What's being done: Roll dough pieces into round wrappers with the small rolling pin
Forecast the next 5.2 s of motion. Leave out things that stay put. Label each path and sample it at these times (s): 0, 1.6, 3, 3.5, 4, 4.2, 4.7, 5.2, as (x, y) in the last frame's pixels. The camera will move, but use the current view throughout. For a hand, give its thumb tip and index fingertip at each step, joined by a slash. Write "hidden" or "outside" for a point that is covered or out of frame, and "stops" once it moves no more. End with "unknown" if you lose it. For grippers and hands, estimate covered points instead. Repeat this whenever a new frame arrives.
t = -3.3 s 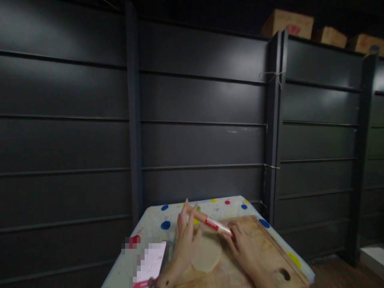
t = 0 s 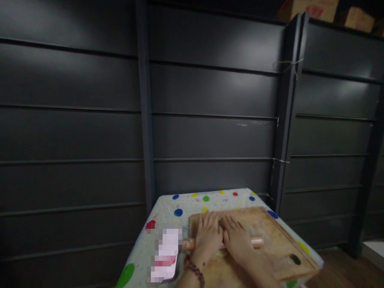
small wooden rolling pin with red and white label: (223, 242) (218, 231) (224, 231) (223, 229) (220, 238) (224, 245) (218, 232) (222, 246)
flat round dough wrapper: (221, 246) hidden (224, 236) (222, 238) (220, 247) (220, 245) (220, 239) hidden
left hand: (223, 235)/(221, 222) (216, 209)/(214, 204) (213, 212)/(217, 212) (211, 216)/(215, 213) unknown
right hand: (227, 233)/(221, 221) (220, 212)/(217, 208) (230, 201)/(223, 199) (223, 203)/(218, 205) (225, 221)/(219, 214) (227, 233)/(220, 222) (218, 212)/(220, 204) (225, 231)/(218, 224)

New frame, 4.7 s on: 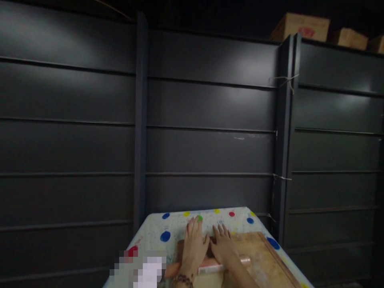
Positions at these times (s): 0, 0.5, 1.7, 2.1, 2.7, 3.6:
small wooden rolling pin with red and white label: (209, 266) (212, 286) outside (211, 271) (210, 276) (211, 283)
right hand: (210, 238)/(214, 227) (216, 266)/(209, 254) (217, 277)/(213, 259) (210, 249)/(208, 237) (211, 256)/(207, 243) (212, 270)/(204, 258)

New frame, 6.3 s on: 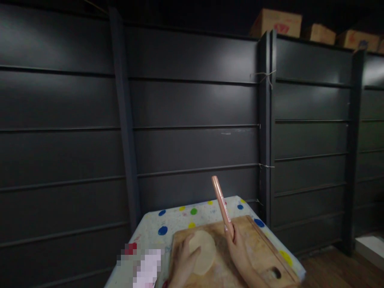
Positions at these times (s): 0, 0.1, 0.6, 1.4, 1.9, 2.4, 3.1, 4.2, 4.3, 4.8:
small wooden rolling pin with red and white label: (224, 210) (225, 209) (226, 210) (201, 237) (207, 252) (206, 251) (206, 251) (205, 254) (206, 256) (207, 260)
flat round dough wrapper: (201, 251) (202, 251) (198, 242) (200, 260) stops
left hand: (195, 248)/(195, 234) (195, 247)/(195, 232) (198, 228)/(198, 231) (186, 236)/(191, 219) (195, 242)/(192, 234) (187, 248)/(186, 232) (185, 248)/(187, 238) (184, 248)/(188, 238) (184, 250)/(188, 238) (184, 257)/(188, 245)
right hand: (228, 228)/(227, 224) (228, 228)/(227, 224) (229, 228)/(228, 223) (216, 247)/(212, 236) (223, 256)/(215, 243) (221, 226)/(220, 226) (222, 226)/(219, 225) (224, 233)/(219, 225) (225, 235)/(219, 227) (228, 240)/(221, 233)

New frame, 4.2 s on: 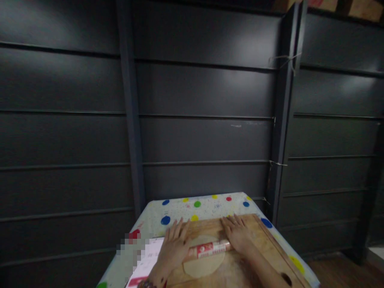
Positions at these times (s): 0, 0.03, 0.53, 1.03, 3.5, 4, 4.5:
small wooden rolling pin with red and white label: (207, 250) (207, 251) (209, 256) (209, 260) (216, 259) (208, 255) (216, 260)
left hand: (186, 242)/(190, 231) (186, 244)/(190, 231) (185, 251)/(190, 238) (182, 265)/(191, 249) (210, 285)/(204, 264) (196, 270)/(192, 251) (207, 281)/(208, 260)
right hand: (228, 230)/(222, 221) (229, 233)/(222, 223) (232, 238)/(225, 230) unknown

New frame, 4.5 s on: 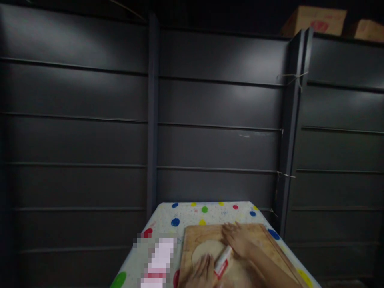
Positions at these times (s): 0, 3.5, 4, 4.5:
small wooden rolling pin with red and white label: (223, 262) (256, 232) (231, 234) (237, 225)
left hand: (214, 282)/(215, 262) (210, 258)/(223, 267) (203, 243)/(208, 239) unknown
right hand: (227, 235)/(221, 231) (264, 241)/(257, 247) (242, 253)/(240, 243) (243, 246)/(241, 236)

